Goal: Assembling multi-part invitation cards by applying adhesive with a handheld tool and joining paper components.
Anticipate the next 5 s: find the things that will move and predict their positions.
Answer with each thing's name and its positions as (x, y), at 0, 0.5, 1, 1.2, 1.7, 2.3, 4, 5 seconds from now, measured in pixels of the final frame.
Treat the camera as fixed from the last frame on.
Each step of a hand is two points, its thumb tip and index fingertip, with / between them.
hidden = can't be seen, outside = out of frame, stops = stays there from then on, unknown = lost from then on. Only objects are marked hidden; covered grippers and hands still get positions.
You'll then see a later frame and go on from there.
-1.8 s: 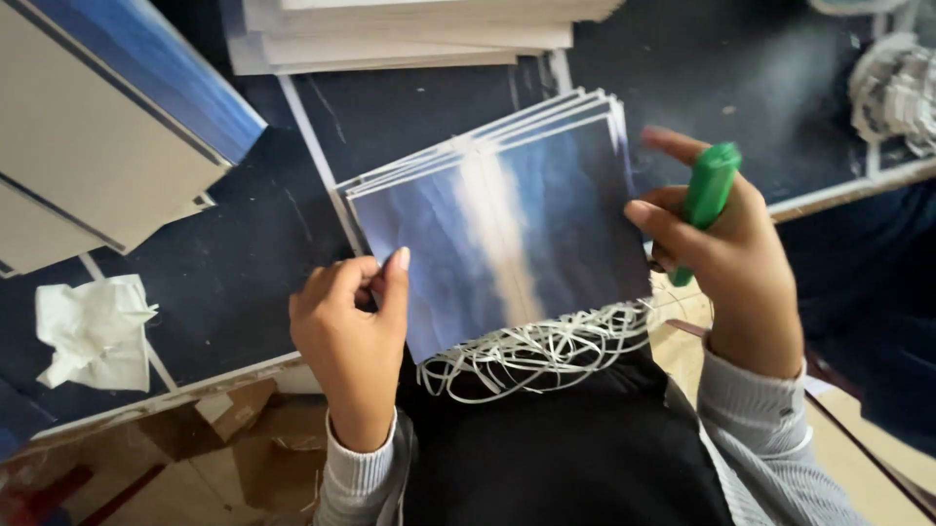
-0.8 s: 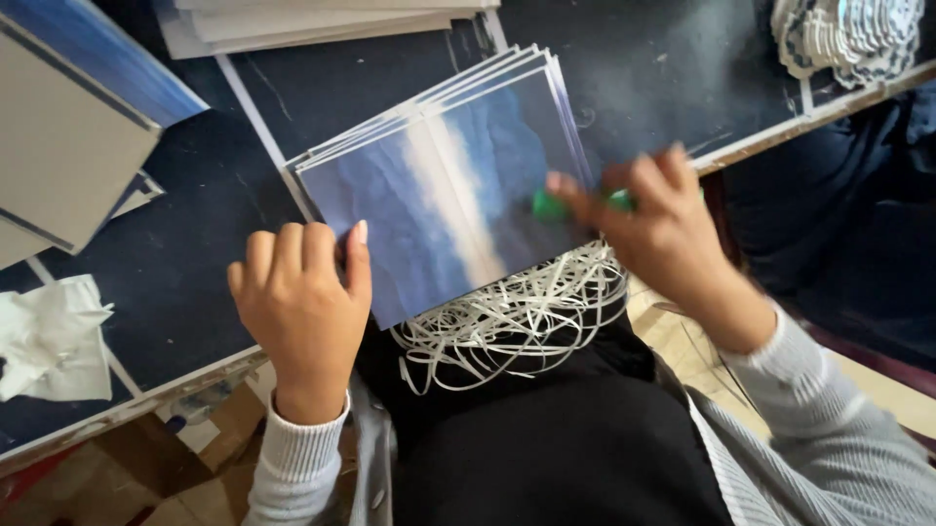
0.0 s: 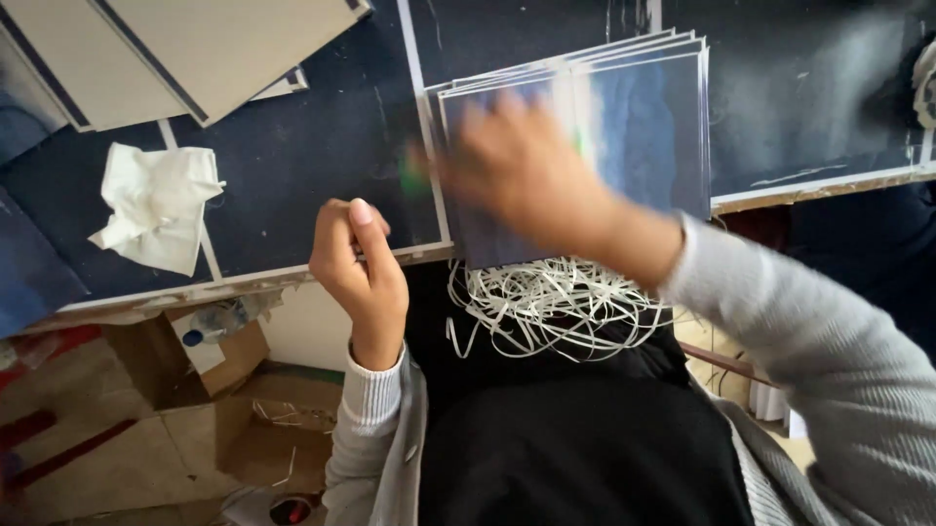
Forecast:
green utility cutter: (475, 161) (646, 195) (706, 137) (679, 106) (607, 25) (682, 211) (561, 185) (831, 162)
blue gatefold invitation insert: (585, 158) (574, 158) (561, 163) (585, 145) (555, 152) (606, 139) (586, 139) hidden
blue gatefold invitation insert: (219, 37) (219, 37) (219, 37) (219, 37) (219, 37) (219, 37) (219, 37) outside
hard invitation cover with brown inner board: hidden hidden hidden hidden hidden hidden outside (601, 154)
left hand: (353, 206)/(380, 238) (531, 268)/(467, 170) (465, 240)/(450, 269) (472, 251)/(439, 231) (489, 239)/(441, 214) (525, 269)/(478, 165) outside (214, 47)/(200, 50)
right hand: (484, 158)/(409, 149) (610, 233)/(661, 154) (673, 186)/(771, 135) (841, 141)/outside (630, 76)/(611, 6) (727, 229)/(683, 195) (547, 210)/(569, 172) (754, 171)/(765, 166)

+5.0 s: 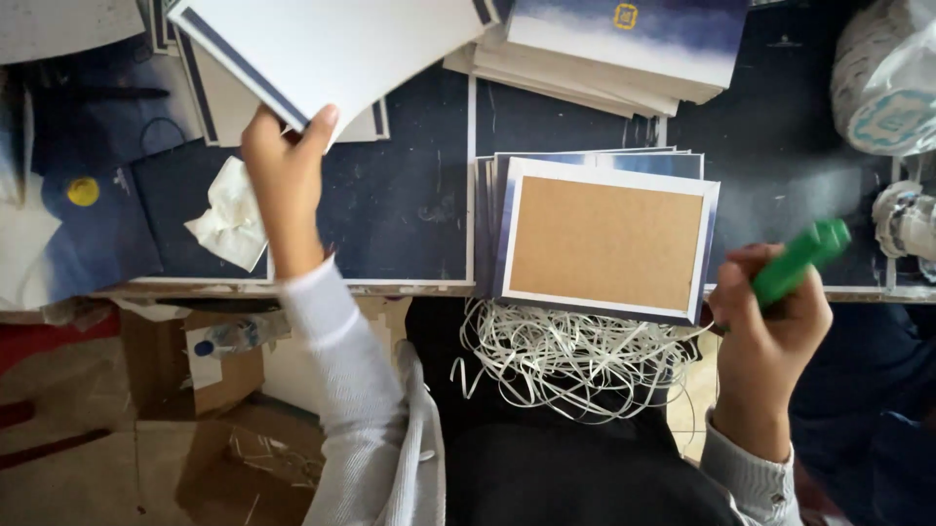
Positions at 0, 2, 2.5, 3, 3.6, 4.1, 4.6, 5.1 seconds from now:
green utility cutter: (790, 267) (647, 397) (806, 320) (768, 305) (730, 290) (707, 265) stops
blue gatefold invitation insert: (329, 51) (29, 199) (527, 231) (774, 272) (624, 232) (615, 210) stops
left hand: (330, 111)/(318, 112) (62, 322)/(3, 313) (606, 346)/(620, 351) (588, 269)/(613, 230) (511, 260)/(489, 275) (503, 240)/(490, 252) (510, 236)/(495, 250) (518, 227)/(501, 243)
right hand: (730, 267)/(738, 264) (630, 428)/(649, 412) (725, 309)/(751, 318) (882, 286)/outside (692, 280)/(736, 232) (704, 266)/(709, 213) (698, 264)/(709, 215) (697, 260)/(711, 217)

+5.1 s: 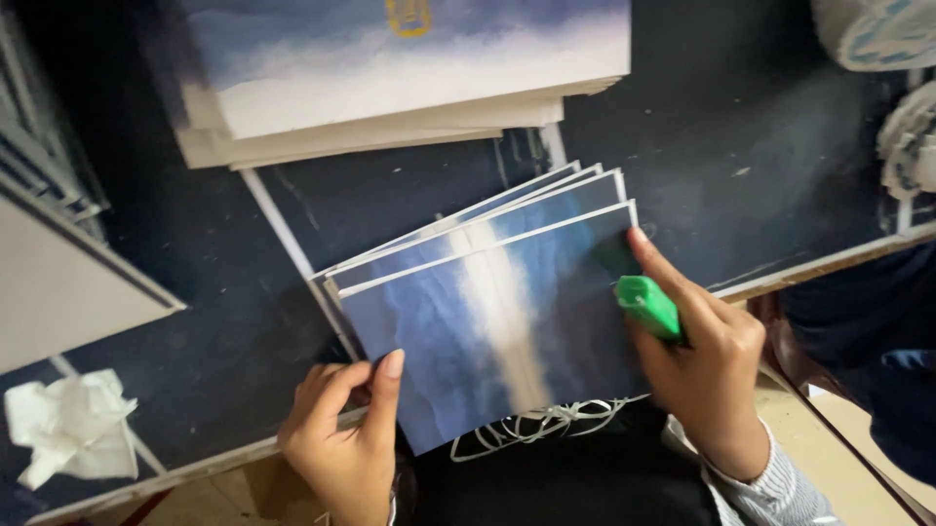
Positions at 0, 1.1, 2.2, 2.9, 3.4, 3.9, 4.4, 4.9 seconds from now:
green utility cutter: (651, 308) (656, 295) (639, 273) (689, 274) (641, 349) (477, 336) (372, 372) (507, 418)
blue gatefold invitation insert: (500, 327) (501, 331) (499, 331) (499, 323) (492, 327) (493, 346) (493, 346) (499, 337)
left hand: (393, 353)/(381, 379) (405, 348)/(380, 384) (406, 340)/(375, 365) (393, 332)/(364, 381) (396, 332)/(360, 373) (373, 372)/(353, 409) (272, 453)/(293, 437) (471, 416)/(380, 362)
right hand: (634, 295)/(639, 243) (628, 280)/(636, 241) (621, 279)/(637, 241) (632, 330)/(651, 331) (640, 353)/(634, 318) (491, 317)/(463, 337) (431, 336)/(344, 368) (503, 428)/(490, 399)

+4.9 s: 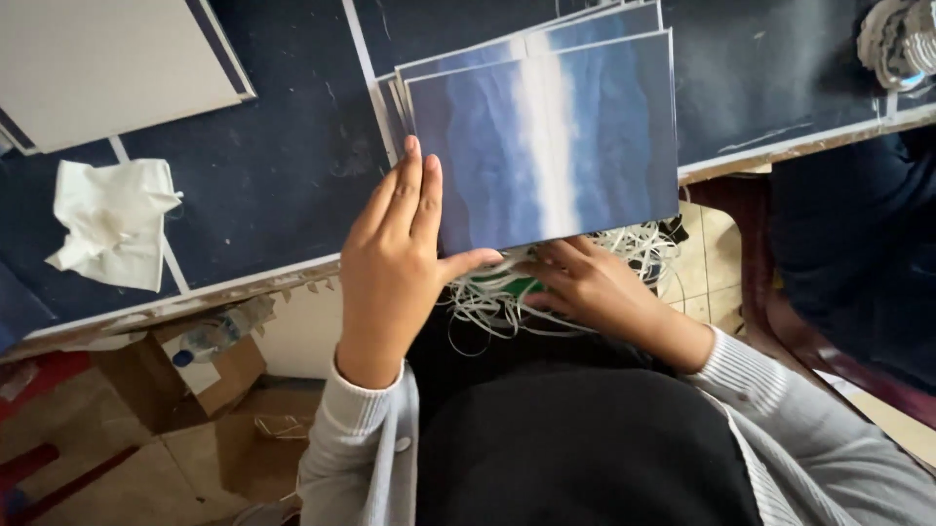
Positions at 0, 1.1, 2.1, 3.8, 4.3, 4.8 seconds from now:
green utility cutter: (526, 286) (601, 214) hidden (522, 141) (636, 95) (788, 96)
blue gatefold invitation insert: (544, 143) (504, 154) (516, 132) (536, 132) (536, 132) hidden
blue gatefold invitation insert: (114, 61) (114, 61) (114, 61) (114, 61) (114, 61) (81, 23)
left hand: (500, 256)/(431, 159) (430, 216)/(422, 248) (428, 218)/(418, 249) unknown
right hand: (522, 298)/(513, 265) (557, 246)/(604, 190) (559, 60)/outside (509, 170)/(511, 115) (609, 112)/(621, 114) (770, 80)/(768, 69)

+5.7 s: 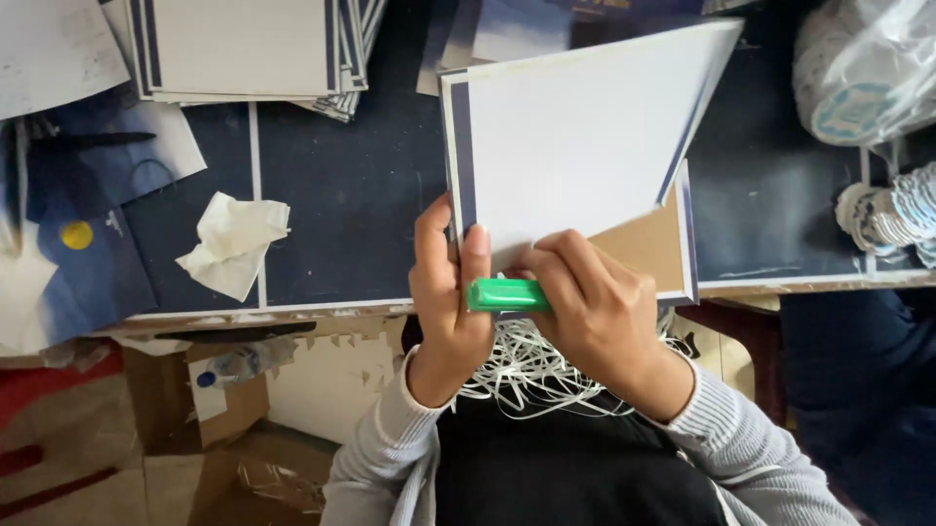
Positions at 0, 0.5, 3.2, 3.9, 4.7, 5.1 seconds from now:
green utility cutter: (512, 295) (517, 340) (871, 268) (771, 262) (677, 256) (652, 247)
blue gatefold invitation insert: (570, 161) (597, 199) (612, 184) (625, 317) (544, 241) (542, 234)
hard invitation cover with brown inner board: (643, 248) (643, 248) (643, 248) (537, 227) (532, 209) hidden
left hand: (474, 240)/(465, 202) (492, 280)/(494, 239) (359, 270)/(318, 230) (455, 257)/(424, 207) (447, 266)/(430, 276) (442, 254)/(433, 270)
right hand: (516, 273)/(525, 260) (526, 310)/(528, 300) (808, 249)/(842, 239) (866, 306)/(879, 252) (639, 241)/(660, 209) (629, 232)/(638, 201)

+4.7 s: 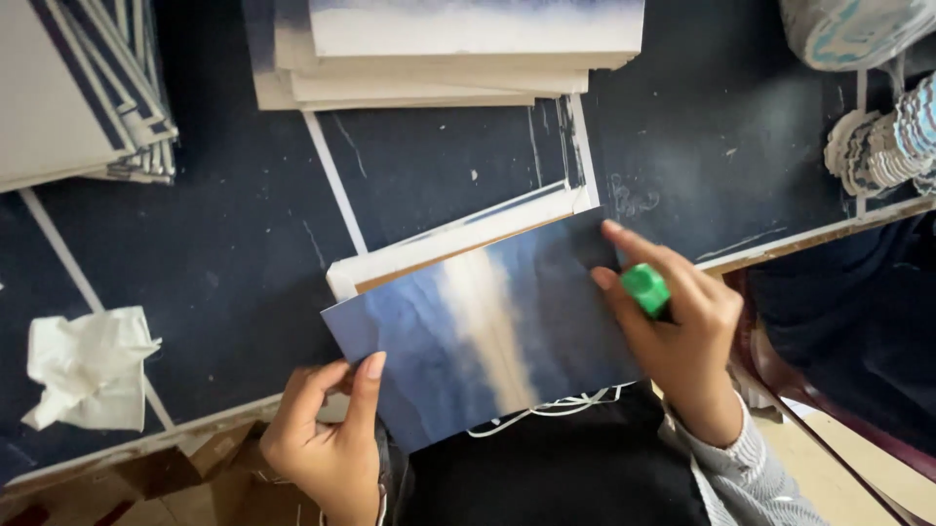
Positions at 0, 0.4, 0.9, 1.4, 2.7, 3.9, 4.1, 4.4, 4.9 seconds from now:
green utility cutter: (646, 289) (615, 277) (620, 268) (632, 258) (602, 246) (664, 292) (657, 289) (651, 285) (644, 285)
blue gatefold invitation insert: (483, 324) (478, 313) (480, 306) (489, 306) (474, 306) stops
left hand: (374, 355)/(356, 373) (363, 338)/(359, 356) (369, 329)/(365, 347) (372, 320)/(365, 337) (370, 313)/(358, 346) (370, 308)/(351, 344) (369, 311)/(348, 338) (371, 306)/(347, 335) (366, 301)/(340, 344)
right hand: (598, 271)/(619, 230) (584, 255)/(590, 217) (588, 248)/(591, 211) (596, 243)/(597, 220) (579, 238)/(582, 203) (604, 320)/(619, 323) (600, 321)/(618, 325) (597, 327)/(615, 329) (630, 311)/(633, 255)

